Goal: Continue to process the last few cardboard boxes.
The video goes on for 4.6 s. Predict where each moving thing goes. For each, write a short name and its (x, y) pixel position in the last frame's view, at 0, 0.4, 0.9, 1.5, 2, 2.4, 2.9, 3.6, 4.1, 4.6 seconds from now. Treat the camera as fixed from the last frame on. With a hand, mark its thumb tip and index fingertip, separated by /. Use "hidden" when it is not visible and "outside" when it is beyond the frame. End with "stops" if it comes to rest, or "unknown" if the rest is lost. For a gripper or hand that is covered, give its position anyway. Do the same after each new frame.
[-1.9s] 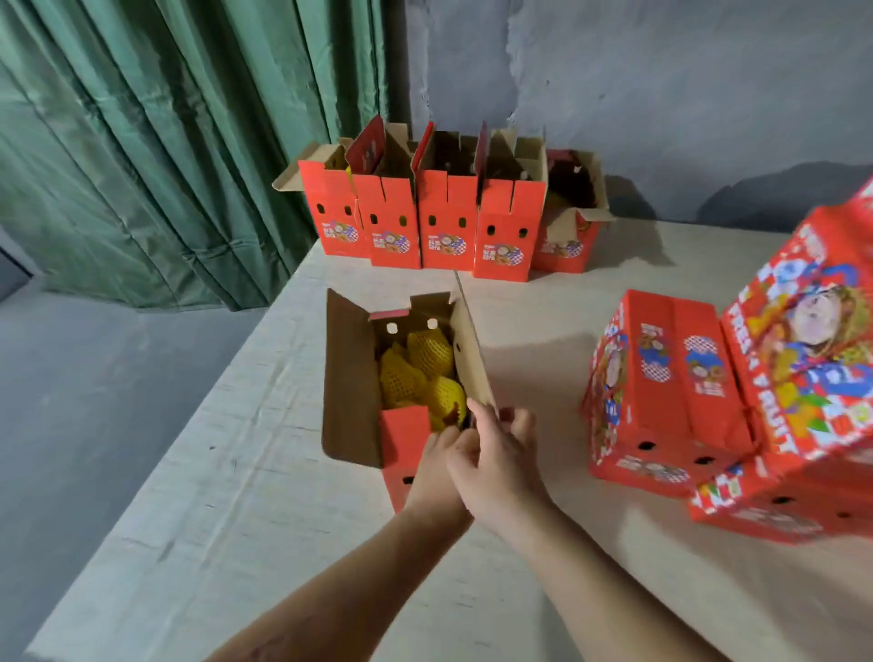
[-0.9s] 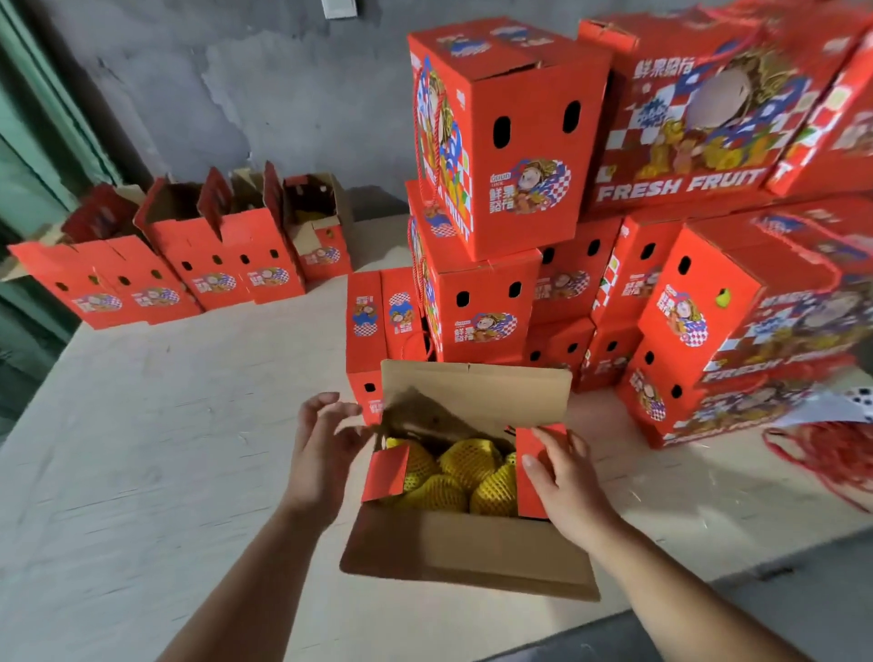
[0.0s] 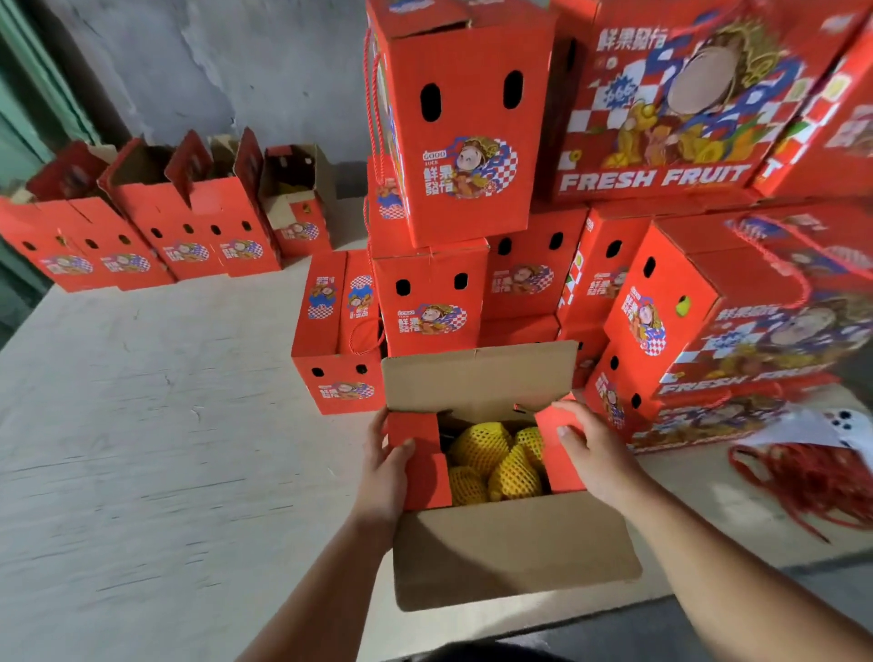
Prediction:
red cardboard fruit box: (491, 467) (506, 463) (511, 468) (508, 466) (507, 467) (512, 463) (510, 460) (507, 455) (508, 457) (522, 470)
left hand: (409, 441)/(397, 406) (416, 445)/(402, 410) (471, 449)/(442, 432) (478, 447)/(451, 388) (427, 431)/(376, 406) (425, 429)/(422, 416) (493, 460)/(462, 429) (509, 503)/(469, 412) (502, 499)/(445, 412) (462, 459)/(481, 487)
right hand: (563, 429)/(551, 406) (569, 423)/(603, 363) (555, 428)/(569, 414) (535, 443)/(525, 379) (604, 450)/(573, 419) (617, 504)/(581, 426) (548, 504)/(554, 424) (539, 501)/(560, 410) (532, 500)/(528, 394) (557, 435)/(556, 433)

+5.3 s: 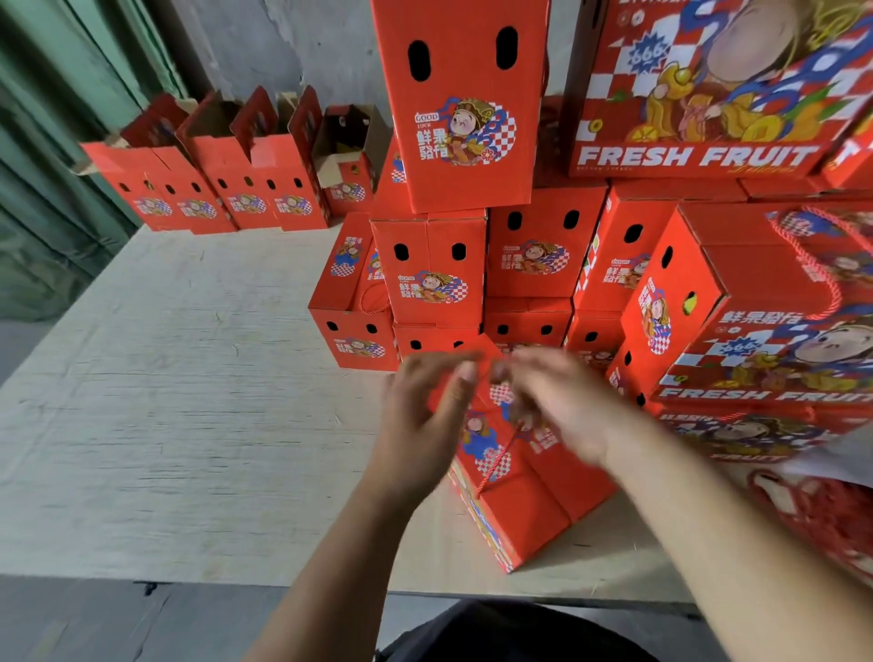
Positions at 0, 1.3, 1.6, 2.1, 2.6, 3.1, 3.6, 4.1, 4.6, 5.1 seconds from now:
red cardboard fruit box: (511, 457) (485, 431) (488, 420) (521, 394) (523, 388) (522, 383) (543, 380) stops
left hand: (472, 362)/(483, 371) (434, 434)/(408, 404) (424, 413)/(414, 394) (458, 414)/(439, 376) (465, 418)/(447, 386) (456, 404)/(436, 367) (419, 383)/(423, 371) (221, 260)/(229, 237) (208, 221)/(212, 202) (231, 174)/(230, 151)
right hand: (490, 373)/(488, 394) (541, 433)/(587, 373) (550, 427)/(562, 419) (518, 455)/(542, 389) (540, 440)/(542, 379) (546, 414)/(531, 373) (437, 424)/(427, 364) (229, 272)/(237, 249) (303, 305)/(315, 285) (302, 315)/(319, 286)

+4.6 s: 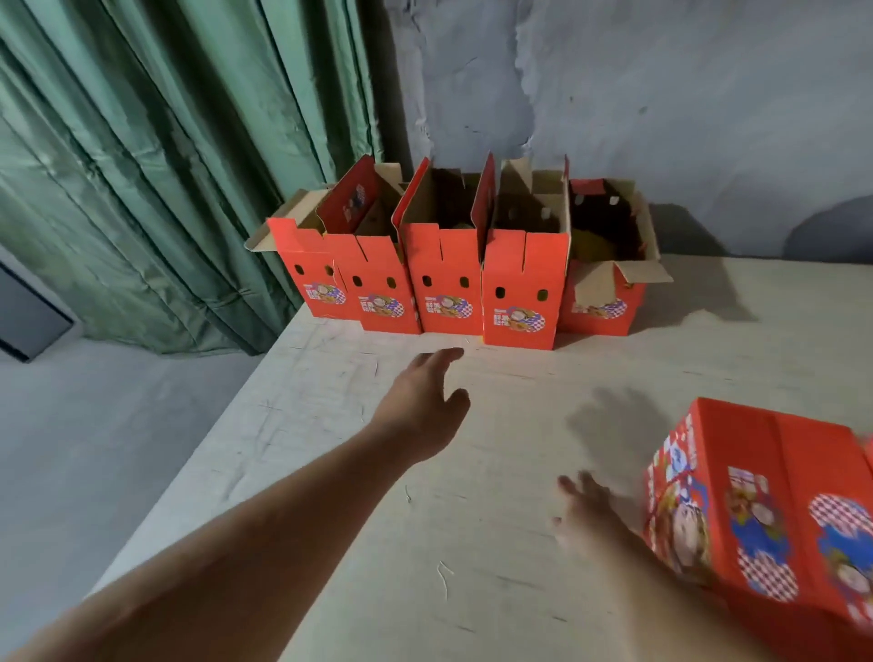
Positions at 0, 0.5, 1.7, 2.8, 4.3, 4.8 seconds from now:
red cardboard fruit box: (446, 257) (451, 255) outside outside outside hidden
left hand: (458, 390)/(458, 349) (454, 278)/(455, 243) outside outside unknown
right hand: (550, 509)/(561, 466) (541, 520)/(564, 466) outside unknown

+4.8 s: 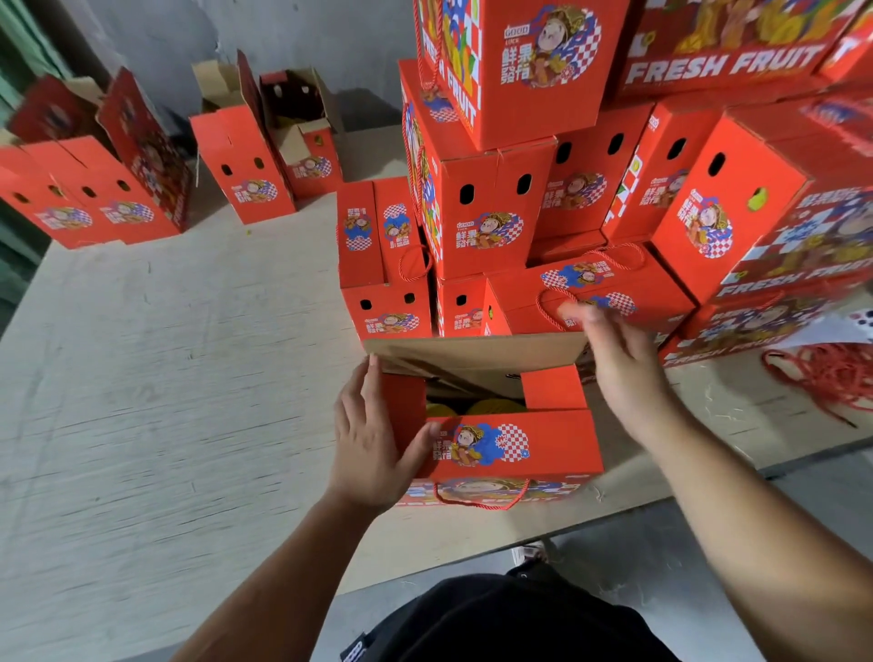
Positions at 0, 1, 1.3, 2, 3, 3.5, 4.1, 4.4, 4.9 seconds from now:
red cardboard fruit box: (480, 426) (478, 438) (478, 439) (428, 462) (384, 495) (423, 463) (462, 444) (504, 401) (680, 198)
left hand: (433, 420)/(372, 359) (451, 400)/(437, 356) (452, 398)/(425, 354) (384, 378)/(336, 359) (312, 415)/(314, 399) (342, 430)/(325, 408) (390, 385)/(370, 380) (380, 362)/(364, 357) (579, 211)/(547, 215)
right hand: (583, 314)/(560, 304) (521, 401)/(511, 354) (516, 399)/(513, 350) (474, 430)/(502, 467) (377, 262)/(414, 307) (407, 311)/(453, 350) (521, 473)/(528, 469) (590, 394)/(602, 389) (761, 112)/(740, 99)

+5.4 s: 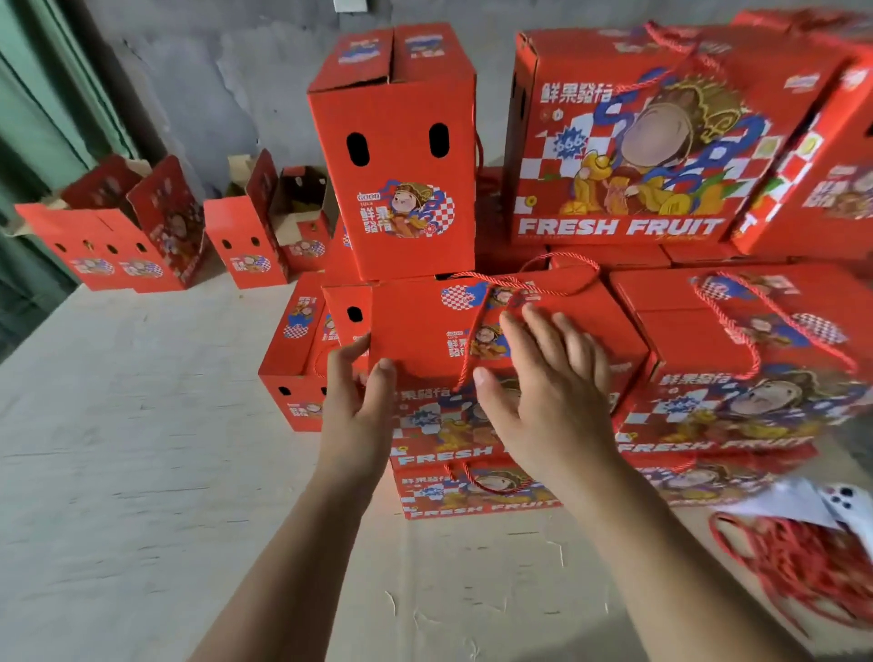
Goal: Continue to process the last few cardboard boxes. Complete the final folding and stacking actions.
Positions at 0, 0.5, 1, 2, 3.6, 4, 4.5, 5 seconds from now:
red cardboard fruit box: (247, 229) (247, 229) (247, 229) (244, 226) (270, 535) (286, 531) (296, 526) (277, 541)
left hand: (381, 354)/(376, 338) (264, 366)/(293, 355) (127, 364)/(137, 344) (218, 232)/(215, 182) (232, 582)/(261, 522) (76, 487)/(105, 472) (189, 501)/(187, 481) (184, 504)/(149, 449)
right hand: (484, 371)/(506, 317) (284, 425)/(262, 359) (168, 363)/(180, 358) (238, 384)/(268, 354) (367, 571)/(380, 525) (286, 562)/(346, 482) (340, 528)/(357, 491) (336, 479)/(343, 478)

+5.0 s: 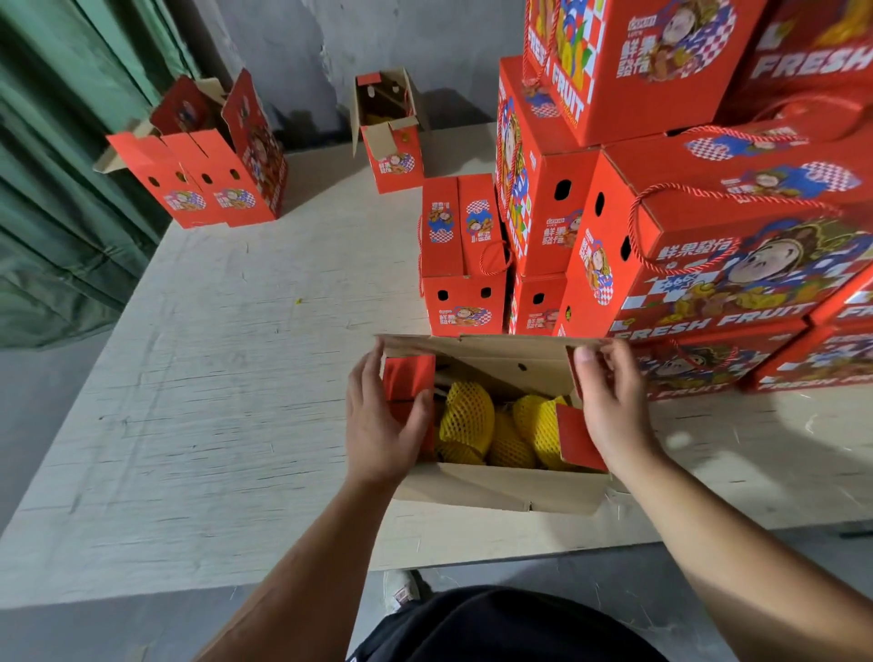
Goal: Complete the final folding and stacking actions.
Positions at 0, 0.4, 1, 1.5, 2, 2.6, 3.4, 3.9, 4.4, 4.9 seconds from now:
red cardboard fruit box: (494, 423) (499, 436) (495, 434) (502, 443) (500, 430) (491, 422) (498, 422) (447, 405) (418, 407) (437, 397)
left hand: (423, 388)/(375, 341) (400, 383)/(366, 348) (456, 399)/(430, 345) (450, 383)/(427, 344) (430, 387)/(434, 353) (472, 464)/(435, 393) (445, 404)/(436, 374) (408, 404)/(378, 401) (443, 439)/(408, 423) (425, 419)/(446, 346)
right hand: (588, 349)/(581, 353) (577, 360)/(584, 382) (531, 411)/(538, 349) (584, 442)/(586, 447) (598, 424)/(598, 424) (521, 458)/(553, 398) (523, 470)/(549, 397) (505, 397)/(494, 351) (446, 391)/(440, 331) (491, 383)/(502, 343)

